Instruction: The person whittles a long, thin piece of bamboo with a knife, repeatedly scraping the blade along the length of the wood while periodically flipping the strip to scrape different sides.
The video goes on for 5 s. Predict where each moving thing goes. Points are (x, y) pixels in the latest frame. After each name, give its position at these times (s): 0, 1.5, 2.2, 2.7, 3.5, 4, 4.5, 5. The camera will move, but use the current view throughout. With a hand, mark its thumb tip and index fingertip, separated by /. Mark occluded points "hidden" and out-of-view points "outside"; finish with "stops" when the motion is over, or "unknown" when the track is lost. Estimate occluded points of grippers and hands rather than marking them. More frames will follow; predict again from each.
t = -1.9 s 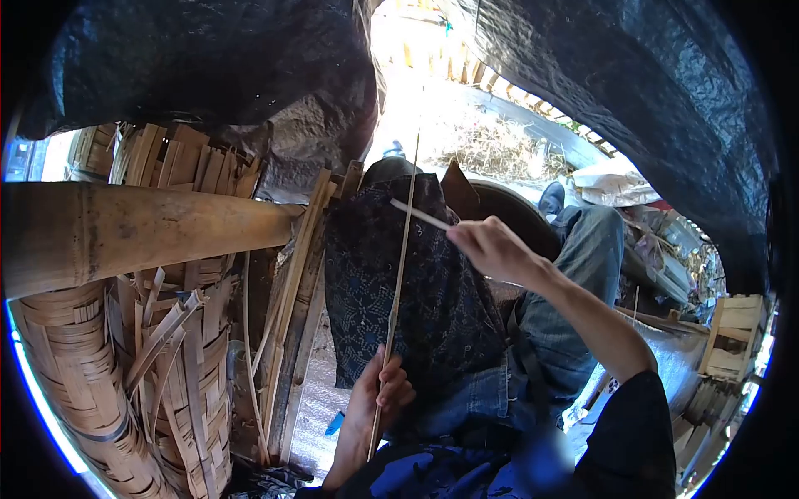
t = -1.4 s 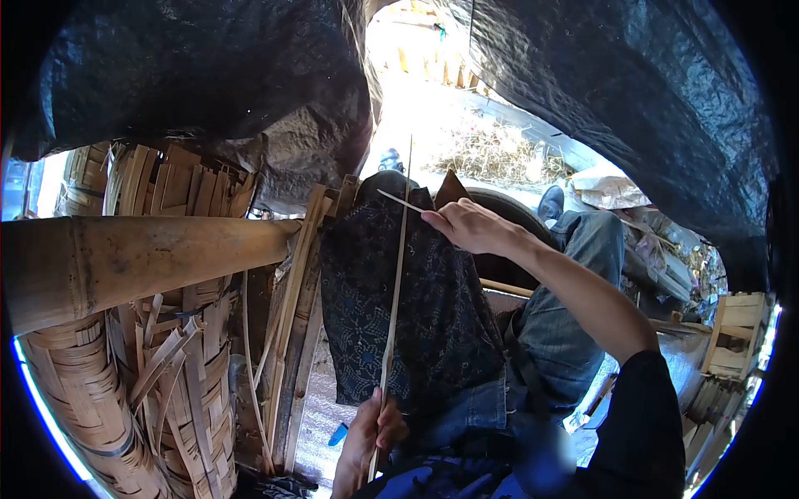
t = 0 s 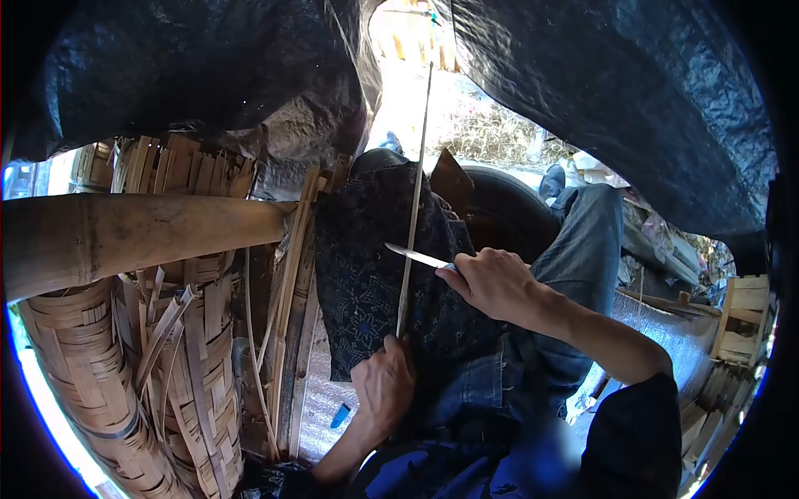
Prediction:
long thin bamboo strip: (411, 247) (400, 265) (403, 266) (396, 239) (408, 245) (427, 252) (398, 243) (392, 244)
knife with blue handle: (432, 262) (418, 266) (417, 232) (421, 246) (427, 272) (442, 201) (439, 192) (410, 277)
left hand: (405, 339)/(397, 356) (390, 324)/(403, 342) (399, 328)/(407, 344) (387, 328)/(398, 345) (407, 329)/(407, 349) (416, 340)/(411, 356) (380, 320)/(400, 351) (376, 320)/(399, 344)
right hand: (441, 273)/(472, 278) (431, 274)/(464, 283) (429, 246)/(458, 257) (446, 110)/(457, 138) (429, 281)/(468, 294) (446, 210)/(477, 227) (452, 202)/(470, 222) (422, 285)/(444, 284)

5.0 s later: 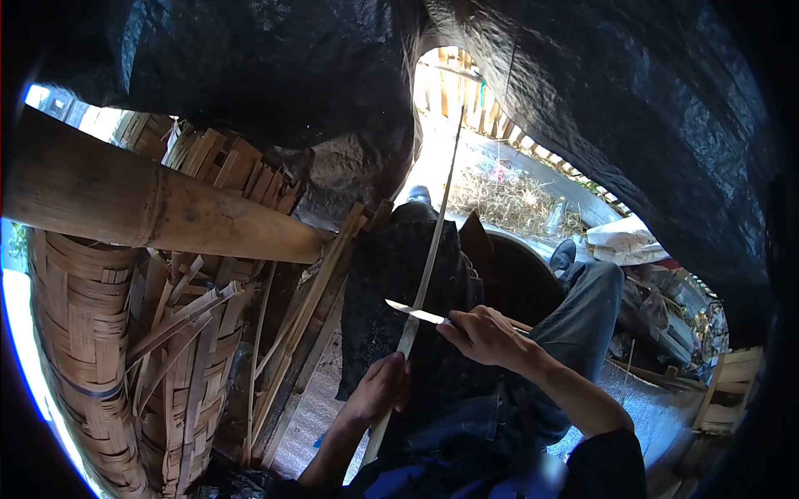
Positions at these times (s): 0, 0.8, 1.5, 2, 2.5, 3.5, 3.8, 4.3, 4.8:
knife with blue handle: (432, 318) (469, 198) (433, 315) (430, 253) (457, 271) (474, 233) (441, 317) (441, 323) (456, 273)
left hand: (397, 350)/(412, 374) (399, 356)/(410, 379) (398, 349)/(406, 377) (401, 347)/(409, 375) (408, 352)/(419, 371) (414, 358)/(420, 374) (401, 352)/(419, 367) (412, 353)/(419, 363) (419, 355)/(425, 365)
right hand: (442, 327)/(459, 330) (471, 206)/(479, 211) (441, 328)/(462, 327) (442, 270)/(455, 271) (473, 280)/(484, 295) (482, 246)/(493, 257) (453, 330)/(470, 332) (448, 336)/(474, 343) (462, 287)/(483, 296)

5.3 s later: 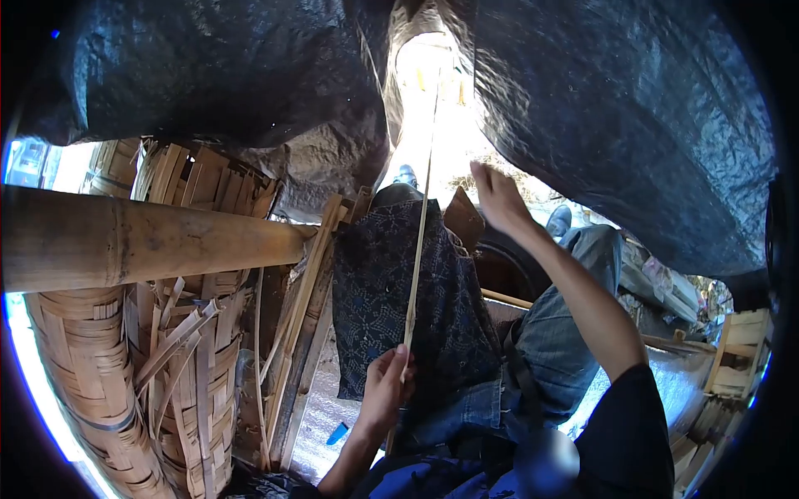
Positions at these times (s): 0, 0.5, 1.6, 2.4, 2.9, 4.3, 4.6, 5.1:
long thin bamboo strip: (417, 264) (411, 271) (402, 277) (399, 274) (409, 273) (399, 285) (398, 281) (412, 300)
knife with blue handle: (435, 264) (426, 270) (502, 199) (421, 293) (426, 298) (423, 202) (411, 208) (429, 308)
left hand: (402, 344)/(413, 359) (397, 345)/(411, 364) (382, 340)/(405, 365) (378, 338)/(396, 366) (385, 340)/(402, 368) (378, 358)/(387, 389) (377, 353)/(384, 383) (389, 351)/(405, 370)
right hand: (475, 162)/(480, 190) (434, 288)/(456, 286) (510, 202)/(500, 220) (431, 300)/(451, 303) (436, 308)/(465, 313) (428, 217)/(444, 221) (423, 216)/(437, 240) (438, 318)/(463, 328)

